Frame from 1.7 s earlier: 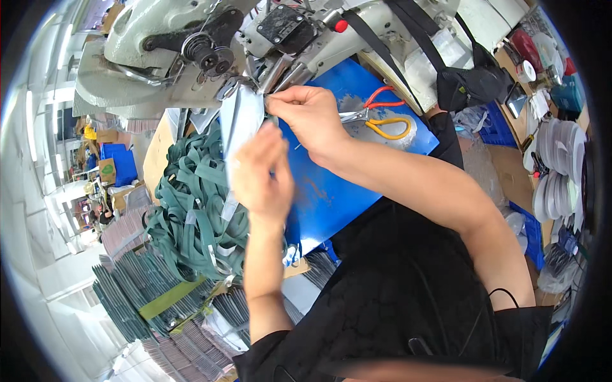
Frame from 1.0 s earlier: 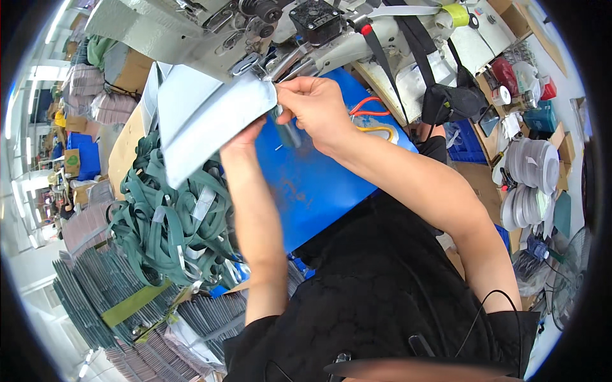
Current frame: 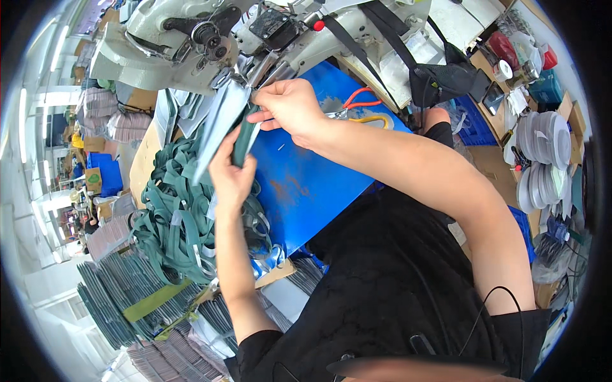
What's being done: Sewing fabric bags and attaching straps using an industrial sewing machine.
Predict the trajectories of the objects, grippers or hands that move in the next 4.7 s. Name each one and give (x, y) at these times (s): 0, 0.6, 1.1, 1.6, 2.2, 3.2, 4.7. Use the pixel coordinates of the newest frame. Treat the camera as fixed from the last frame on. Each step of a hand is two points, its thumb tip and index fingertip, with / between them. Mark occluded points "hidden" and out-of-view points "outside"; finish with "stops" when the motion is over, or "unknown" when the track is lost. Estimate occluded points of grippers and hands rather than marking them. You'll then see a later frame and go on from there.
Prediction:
light blue-grey fabric bag with green inner layer: (224, 124) (206, 120) (225, 129) (224, 120) (222, 127) (256, 125) (230, 142)
left hand: (250, 152)/(243, 127) (280, 147)/(279, 140) (245, 124)/(235, 113) (196, 141)/(224, 103) (223, 140)/(234, 109) (293, 150)/(282, 140) (265, 160)/(271, 130)
right hand: (249, 94)/(251, 100) (261, 108)/(266, 105) (258, 113)/(252, 105) (259, 113)/(253, 107) (260, 106)/(256, 100) (305, 143)/(294, 126) (254, 113)/(260, 102)

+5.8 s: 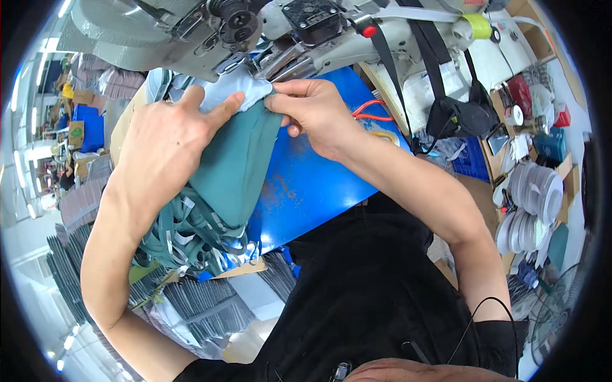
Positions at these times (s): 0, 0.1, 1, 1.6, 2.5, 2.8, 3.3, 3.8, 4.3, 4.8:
light blue-grey fabric bag with green inner layer: (218, 138) (218, 140) (261, 157) (261, 164) (220, 98) (220, 111) (221, 118) (233, 115) (223, 115) (194, 112)
left hand: (199, 127)/(234, 96) (202, 124)/(231, 93) (278, 115)/(267, 97) (324, 205)/(332, 192) (243, 123)/(254, 91) (199, 145)/(217, 101) (274, 121)/(258, 106) (220, 147)/(224, 106) (190, 144)/(239, 108) (199, 126)/(225, 100)
right hand: (265, 105)/(259, 97) (263, 100)/(260, 96) (312, 144)/(297, 121) (335, 190)/(321, 176) (266, 99)/(259, 93) (256, 100)/(257, 94) (263, 98)/(263, 90) (261, 100)/(266, 91) (272, 110)/(270, 89) (262, 97)/(263, 92)

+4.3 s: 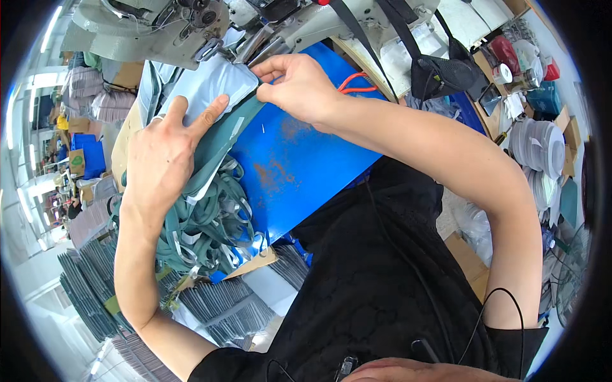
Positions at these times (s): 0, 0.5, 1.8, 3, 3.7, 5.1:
light blue-grey fabric bag with green inner layer: (210, 107) (183, 107) (250, 118) (212, 108) (183, 125) (210, 161)
left hand: (183, 137)/(224, 96) (188, 117)/(209, 91) (275, 137)/(251, 100) (214, 127)/(207, 80) (208, 119)/(236, 90) (241, 111)/(234, 79)
right hand: (256, 95)/(252, 78) (245, 84)/(246, 81) (305, 129)/(287, 106) (239, 86)/(241, 79) (252, 91)/(248, 84) (248, 85)/(245, 85)

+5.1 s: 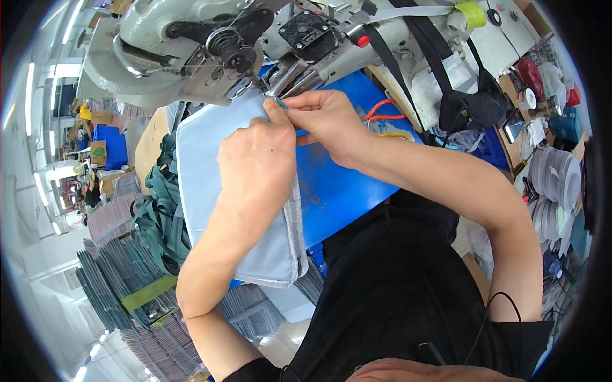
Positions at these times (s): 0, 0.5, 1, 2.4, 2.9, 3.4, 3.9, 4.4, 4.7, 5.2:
light blue-grey fabric bag with green inner layer: (239, 186) (256, 186) (299, 156) (266, 173) (259, 175) (227, 146) (226, 142) (229, 167) (228, 178) (223, 184)
scissors with red and yellow handles: (379, 122) (379, 122) (379, 122) (379, 122) (379, 122) (379, 122) (379, 122) (379, 122) (362, 132) (337, 180)
left hand: (272, 140)/(265, 106) (290, 131)/(280, 120) (271, 142)/(248, 126) (224, 200)/(210, 178) (227, 206)/(209, 188) (196, 165)/(184, 149) (198, 167)/(187, 152) (236, 203)/(217, 194) (239, 211)/(217, 204) (235, 219)/(209, 212)
right hand: (279, 113)/(276, 111) (282, 108)/(277, 106) (304, 122)/(303, 111) (336, 104)/(336, 100) (319, 148)/(300, 137) (299, 108)/(289, 104) unknown

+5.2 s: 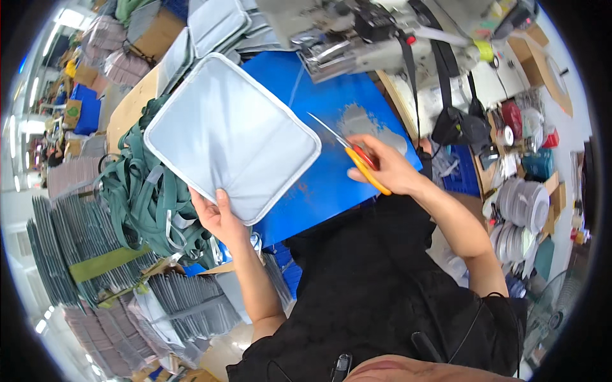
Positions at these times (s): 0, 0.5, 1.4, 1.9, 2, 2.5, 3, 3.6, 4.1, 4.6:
light blue-grey fabric bag with green inner layer: (231, 138) (260, 154) (282, 180) outside outside outside hidden hidden hidden hidden
scissors with red and yellow handles: (354, 153) (366, 152) (351, 129) (351, 129) (351, 129) (356, 143) (369, 155) (368, 102) (347, 120) (371, 161)
left hand: (221, 190)/(192, 180) (224, 207)/(213, 180) (236, 168)/(218, 143) (128, 48)/(124, 52) (212, 34)/(197, 32) (322, 72)/(314, 66) (313, 70)/(306, 69) (303, 66)/(298, 64) (304, 63)/(300, 65) (274, 185)/(270, 182)
right hand: (350, 177)/(348, 141) (365, 161)/(374, 142) (337, 129)/(335, 122) (375, 157)/(378, 137) (381, 158)/(387, 133) (382, 166)/(380, 137) (378, 173)/(371, 143) (362, 120)/(346, 117) (332, 141)/(332, 103) (380, 170)/(375, 145)

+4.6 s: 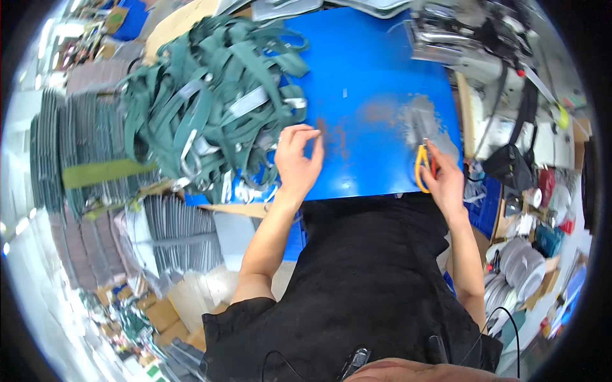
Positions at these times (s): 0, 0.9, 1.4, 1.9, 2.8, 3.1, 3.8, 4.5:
scissors with red and yellow handles: (425, 158) (423, 143) stops
green strap with metal clips: hidden hidden (361, 140) (382, 140) (381, 179) (374, 178) (357, 148) (391, 117)
grey fabric panel with mesh pocket: hidden hidden hidden hidden (314, 139) (306, 90) (185, 85) (185, 85)
grey fabric panel with mesh pocket: hidden hidden hidden (37, 144) (406, 65) (406, 65) (406, 65) (400, 147)
left hand: (318, 139)/(316, 134) (330, 180)/(324, 164) (45, 127)/(28, 133) (27, 163)/(24, 160) (324, 191)/(353, 132) (331, 170)/(359, 127) (293, 91)/(298, 60) (282, 154)/(312, 143)
right hand: (424, 170)/(430, 143) (380, 150)/(388, 103) (402, 127)/(413, 86) (403, 133)/(400, 112) (372, 144)/(362, 142) (380, 143)/(363, 139) (382, 170)/(371, 154) (411, 122)/(387, 126)

